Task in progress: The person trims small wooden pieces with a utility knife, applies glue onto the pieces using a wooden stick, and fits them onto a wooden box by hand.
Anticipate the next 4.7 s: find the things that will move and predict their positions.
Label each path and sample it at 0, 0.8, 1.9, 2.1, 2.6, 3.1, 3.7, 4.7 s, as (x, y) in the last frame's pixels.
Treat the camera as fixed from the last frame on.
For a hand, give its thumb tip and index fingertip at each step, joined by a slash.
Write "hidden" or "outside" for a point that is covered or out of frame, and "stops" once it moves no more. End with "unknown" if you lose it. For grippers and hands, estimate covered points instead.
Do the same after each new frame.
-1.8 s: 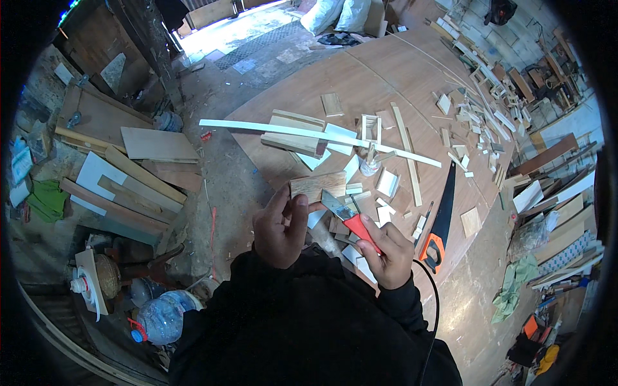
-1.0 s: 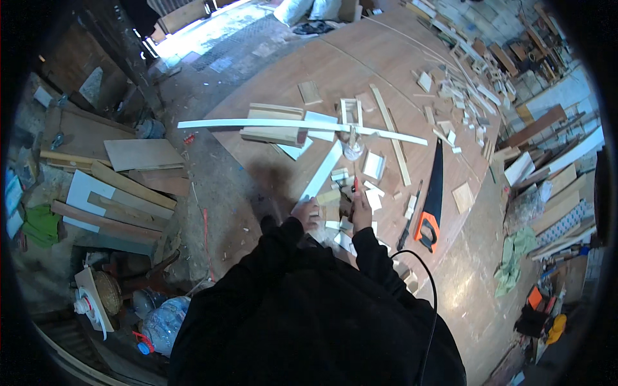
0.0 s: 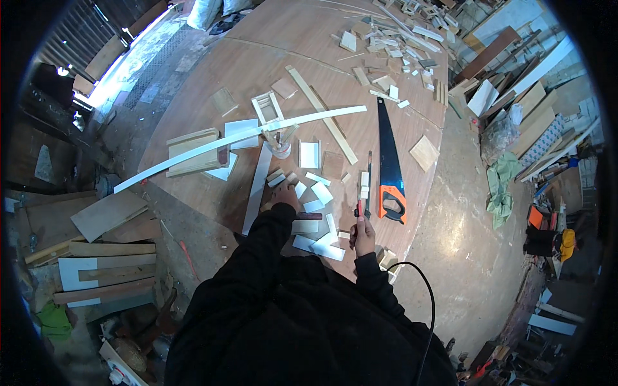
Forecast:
red utility knife: (359, 207) (290, 225) (284, 218) (269, 244) (256, 245) (260, 235) (258, 235) (264, 243)
small wooden piece with one white face: hidden (230, 177) (249, 214) (226, 216) (223, 219) (222, 230) (225, 237) (230, 244)
left hand: (297, 202)/(290, 187) (252, 204)/(263, 197) (252, 237)/(265, 246) (214, 227)/(237, 238) (211, 232)/(232, 256) (211, 239)/(229, 262) (213, 249)/(232, 268) (217, 250)/(235, 273)
right hand: (361, 217)/(354, 214) (303, 234)/(292, 211) (279, 233)/(279, 209) (278, 255)/(270, 221) (274, 260)/(263, 231) (276, 249)/(262, 227) (277, 249)/(262, 223) (282, 258)/(265, 234)

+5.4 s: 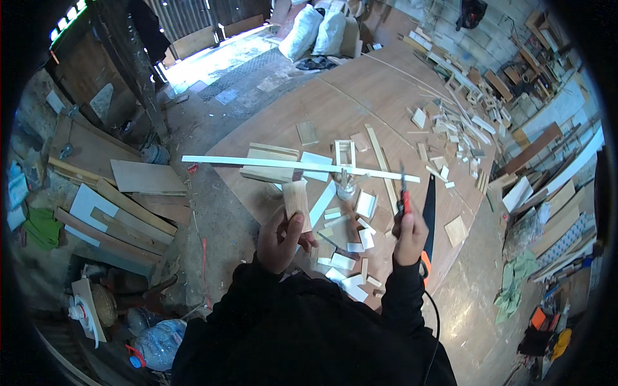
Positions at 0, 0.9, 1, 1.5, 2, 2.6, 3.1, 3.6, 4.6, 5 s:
red utility knife: (406, 199) (350, 229) (349, 225) (340, 194) (299, 186) (273, 197) (266, 196) (292, 181) (269, 184) (356, 148)
small wooden piece with one white face: (296, 205) (289, 215) (287, 211) (285, 195) (268, 195) (251, 180) (243, 176) (258, 177) (237, 163) (252, 176)
left hand: (299, 217)/(304, 214) (288, 218)/(292, 214) (284, 212)/(289, 209) (267, 187)/(280, 189) (263, 194)/(276, 193) (249, 164)/(261, 175) (239, 154)/(258, 177) (254, 163)/(253, 186) (233, 143)/(249, 160) (253, 158)/(266, 179)
right hand: (408, 213)/(404, 194) (350, 240)/(349, 222) (349, 237)/(350, 218) (312, 213)/(332, 192) (287, 201)/(299, 179) (276, 215)/(284, 188) (269, 217)/(274, 192) (295, 193)/(298, 182) (272, 203)/(275, 175) (353, 161)/(363, 145)

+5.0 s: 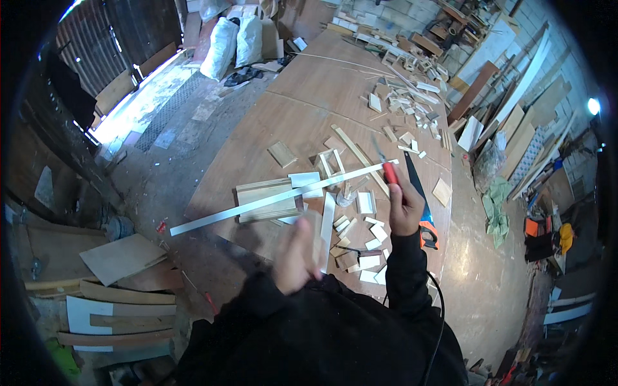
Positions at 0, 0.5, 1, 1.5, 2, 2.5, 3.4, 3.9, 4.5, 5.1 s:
red utility knife: (389, 172) (346, 211) (332, 236) (350, 233) (377, 253) (388, 272) (397, 262) (397, 267) (397, 263) (399, 243)
small wooden piece with one white face: (312, 237) (280, 219) (282, 233) (301, 246) (352, 269) (363, 291) (374, 284) (369, 286) (371, 284) (373, 263)
left hand: (306, 220)/(325, 234) (272, 209)/(282, 209) (276, 222)/(289, 220) (295, 235)/(302, 223) (339, 247)/(351, 251) (350, 269)/(367, 269) (363, 261)/(373, 263) (357, 262)/(371, 262) (359, 261)/(371, 262) (370, 264)/(366, 256)
right hand: (392, 185)/(394, 167) (355, 223)/(349, 205) (339, 248)/(335, 225) (368, 240)/(353, 229) (392, 258)/(378, 243) (403, 274)/(388, 262) (410, 261)/(398, 250) (411, 267)/(396, 256) (410, 262)/(397, 252) (394, 265)/(393, 237)

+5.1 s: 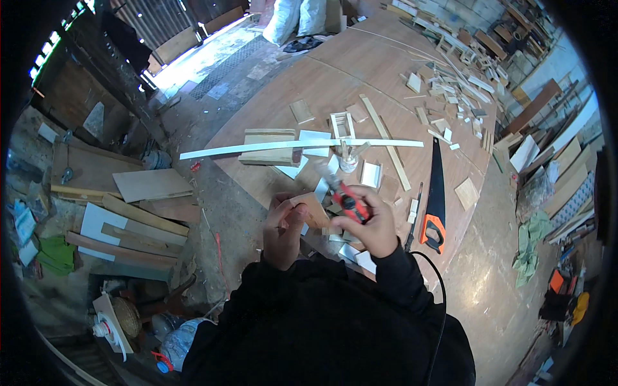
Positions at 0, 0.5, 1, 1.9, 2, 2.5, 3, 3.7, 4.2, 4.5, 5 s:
red utility knife: (348, 200) (344, 202) (349, 204) (338, 226) (339, 223) (347, 216) (344, 211) (339, 208) (345, 166) (348, 187) (324, 199)
small wooden piece with one white face: (309, 210) (320, 213) (312, 216) (307, 204) (308, 205) (303, 202) (314, 209) (313, 210) (367, 260) (300, 207) (297, 212)
left hand: (301, 208)/(307, 202) (301, 221)/(321, 217) (301, 214)/(315, 227) (290, 210)/(311, 221) (294, 211)/(312, 223) (286, 204)/(311, 206) (299, 219)/(322, 205) (304, 212)/(318, 205) (347, 257)/(349, 242) (294, 211)/(304, 201) (292, 218)/(304, 203)
right hand: (333, 223)/(343, 192) (347, 217)/(353, 193) (352, 217)/(349, 196) (339, 222)/(335, 210) (339, 217)/(336, 207) (339, 205)/(354, 213) (334, 202)/(346, 209) (330, 203)/(341, 207) (334, 169)/(339, 167) (334, 179)/(347, 191) (315, 189)/(325, 195)

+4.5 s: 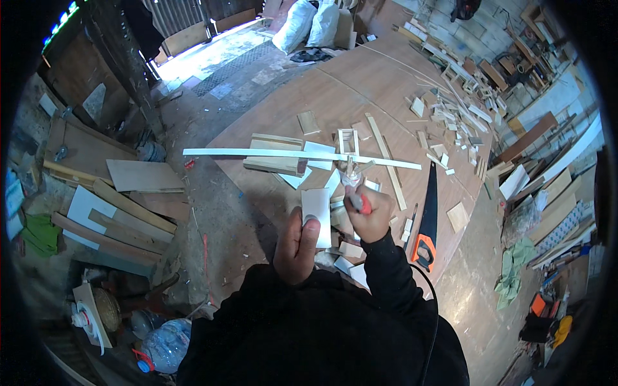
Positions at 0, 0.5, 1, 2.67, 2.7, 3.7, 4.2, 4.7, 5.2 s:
red utility knife: (359, 201) (333, 210) (353, 150) (298, 117) (313, 118) (276, 209) (270, 201) (300, 193) (300, 193)
small wooden piece with one white face: (316, 217) (312, 221) (306, 195) (285, 263) (291, 248) (229, 195) (251, 209) (296, 220) (300, 214)
left hand: (311, 221)/(318, 211) (309, 227)/(319, 213) (304, 200)/(312, 185) (264, 208)/(281, 206) (273, 222)/(285, 218) (224, 199)/(227, 200) (246, 208)/(249, 208) (291, 216)/(295, 218) (299, 213)/(299, 212)
right hand: (346, 193)/(358, 205) (328, 200)/(336, 207) (337, 150)/(342, 150) (301, 130)/(310, 131) (305, 124)/(313, 124) (285, 215)/(289, 207) (280, 203)/(282, 195) (311, 211)/(312, 208) (338, 192)/(340, 190)

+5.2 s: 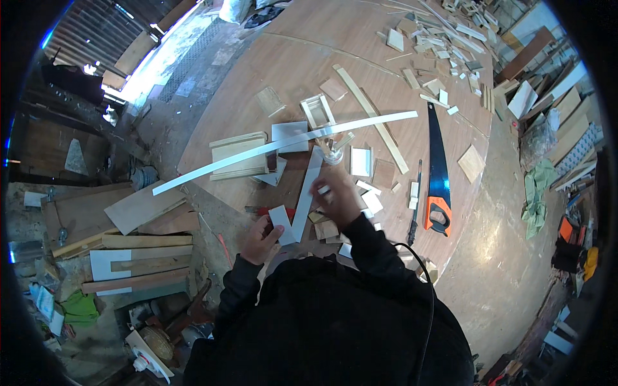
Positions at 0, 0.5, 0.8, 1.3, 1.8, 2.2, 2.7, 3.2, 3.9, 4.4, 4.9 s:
small wooden piece with one white face: (282, 225) (272, 219) (257, 218) (254, 220) (255, 224) (263, 229) (297, 230) (286, 252) (241, 265) (235, 258) (236, 232)
wooden glue stick: (343, 143) (341, 143) (343, 143) (342, 143) (337, 133) (368, 149) (342, 236) (350, 277) (287, 267) (297, 274) (296, 276)
left hand: (280, 226)/(282, 222) (266, 220)/(268, 212) (252, 218)/(256, 208) (239, 211)/(269, 209) (241, 214)/(266, 213) (252, 216)/(274, 225) (300, 217)/(305, 228) (287, 244)/(300, 249) (239, 246)/(257, 261) (233, 239)/(249, 254) (231, 230)/(238, 218)
right hand: (315, 192)/(318, 189) (343, 132)/(343, 126) (344, 137)/(342, 130) (340, 140)/(341, 135) (342, 126)/(347, 121) (392, 157)/(390, 160) (357, 260)/(357, 248) (352, 302)/(352, 286) (288, 301)/(292, 295) (294, 308)/(298, 304) (305, 310)/(308, 302)

